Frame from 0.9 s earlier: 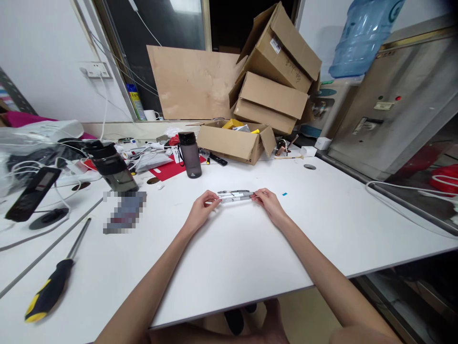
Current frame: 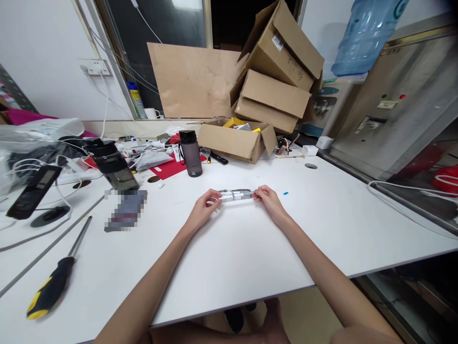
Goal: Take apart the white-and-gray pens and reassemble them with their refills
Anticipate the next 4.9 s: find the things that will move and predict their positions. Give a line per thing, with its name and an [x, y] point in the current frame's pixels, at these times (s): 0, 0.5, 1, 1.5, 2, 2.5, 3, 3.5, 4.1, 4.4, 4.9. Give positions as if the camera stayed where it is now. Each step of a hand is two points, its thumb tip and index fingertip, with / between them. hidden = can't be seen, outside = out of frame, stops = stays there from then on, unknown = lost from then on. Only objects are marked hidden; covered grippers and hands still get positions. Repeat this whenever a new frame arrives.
gray pen grip section: [248, 196] [248, 196] [246, 199] [242, 198] [246, 196] [250, 198] [246, 197] [248, 196] [246, 192] [258, 188] [260, 188]
left hand: [223, 200]/[222, 199] [225, 203]/[225, 199] [227, 203]/[231, 202] [222, 200]/[224, 208] stops
right hand: [254, 190]/[258, 193] [252, 193]/[250, 196] [248, 197]/[250, 207] [245, 195]/[246, 204] [244, 197]/[241, 196] [246, 198]/[243, 195] [246, 196]/[243, 199] [247, 196]/[243, 196] [251, 192]/[248, 191] [256, 187]/[254, 187] [260, 186]/[257, 187]

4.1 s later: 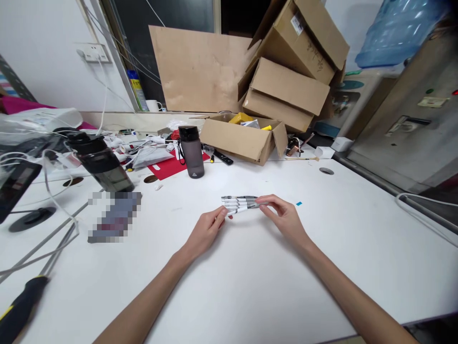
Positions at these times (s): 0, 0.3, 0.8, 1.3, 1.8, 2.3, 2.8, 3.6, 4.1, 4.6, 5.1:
thin pen refill: hidden [253, 203] [254, 203] [255, 204] [254, 207] [262, 196] stops
gray pen grip section: [255, 204] [269, 199] [271, 199] [267, 205] [261, 215] [277, 206] [273, 202] stops
right hand: [262, 206]/[258, 203] [268, 199]/[265, 199] [273, 198]/[268, 199] [270, 199]/[264, 203] [263, 202]/[261, 215] [280, 191]/[277, 204] [274, 194]/[271, 198] [272, 198]/[269, 197] [271, 198]/[269, 196] [272, 197]/[268, 196] [273, 194]/[271, 200]

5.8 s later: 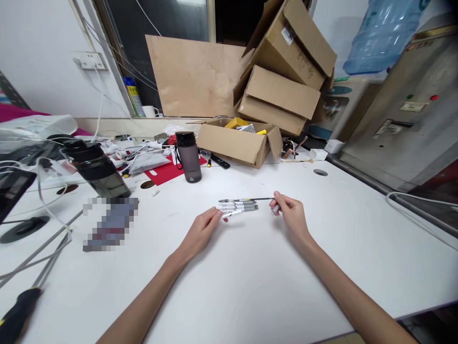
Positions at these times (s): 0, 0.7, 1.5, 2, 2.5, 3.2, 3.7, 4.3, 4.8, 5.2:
thin pen refill: [260, 199] [258, 193] [256, 196] [255, 200] [249, 211] [249, 213] [248, 206] [249, 207] hidden hidden
gray pen grip section: [275, 209] [271, 205] [272, 206] [272, 209] [257, 218] [257, 220] [265, 202] [263, 204] [255, 213] [253, 215]
right hand: [275, 192]/[272, 208] [269, 196]/[268, 200] [271, 195]/[270, 201] [270, 195]/[271, 206] [255, 210]/[254, 212] [257, 207]/[251, 212] [264, 201]/[264, 199] [262, 203]/[261, 201] [250, 215]/[250, 212] [251, 214]/[247, 211]

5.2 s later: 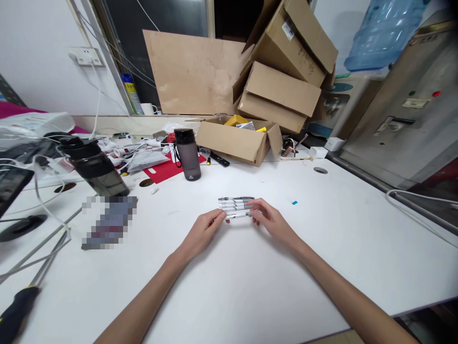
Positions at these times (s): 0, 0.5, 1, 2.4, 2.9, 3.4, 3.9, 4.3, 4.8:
white-and-gray pen: [240, 214] [240, 214] [241, 215] [230, 218] [224, 219] [253, 199] [259, 198] stops
gray pen grip section: [253, 213] [253, 212] [253, 213] [237, 236] [217, 235] [243, 211] [249, 210] stops
left hand: [226, 213]/[228, 225] [226, 212]/[228, 226] [227, 213]/[230, 226] [228, 209]/[233, 212] [223, 208]/[232, 219] [210, 202]/[221, 213] stops
right hand: [251, 212]/[247, 209] [254, 210]/[248, 208] [253, 211]/[248, 211] [237, 224]/[233, 224] [233, 193]/[231, 202] [265, 174]/[264, 186] [274, 176]/[274, 180] stops

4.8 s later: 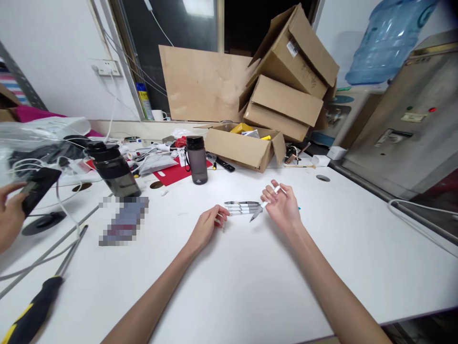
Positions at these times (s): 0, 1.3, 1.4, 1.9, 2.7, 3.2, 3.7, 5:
white-and-gray pen: [266, 204] [267, 201] [267, 202] [268, 201] [268, 201] [267, 202] [260, 206] [241, 200]
gray pen grip section: [256, 214] [258, 212] [257, 212] [259, 211] [258, 212] [257, 212] [262, 214] [253, 197]
left hand: [221, 205]/[229, 217] [221, 205]/[229, 217] [221, 205]/[229, 217] [221, 205]/[229, 217] [221, 206]/[229, 217] [221, 206]/[229, 218] [227, 209]/[233, 216] [221, 203]/[220, 209]
right hand: [278, 182]/[277, 186] [281, 182]/[280, 184] [280, 182]/[280, 184] [282, 181]/[280, 184] [282, 181]/[280, 185] [280, 182]/[277, 183] [257, 190]/[257, 198] [260, 195]/[259, 197]

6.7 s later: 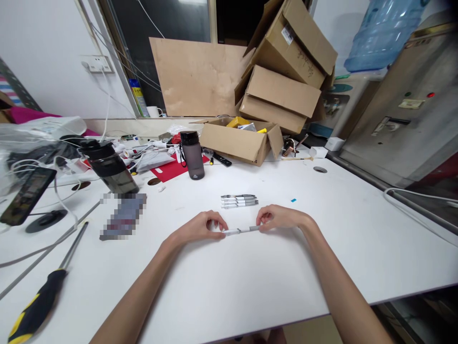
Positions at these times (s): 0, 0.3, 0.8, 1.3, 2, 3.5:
left hand: [224, 236]/[227, 231] [224, 236]/[227, 231] [226, 231]/[226, 228] [216, 202]/[219, 213] unknown
right hand: [263, 231]/[259, 228] [263, 231]/[258, 228] [258, 224]/[259, 227] [267, 203]/[264, 208] [265, 203]/[261, 207] [260, 190]/[262, 196]

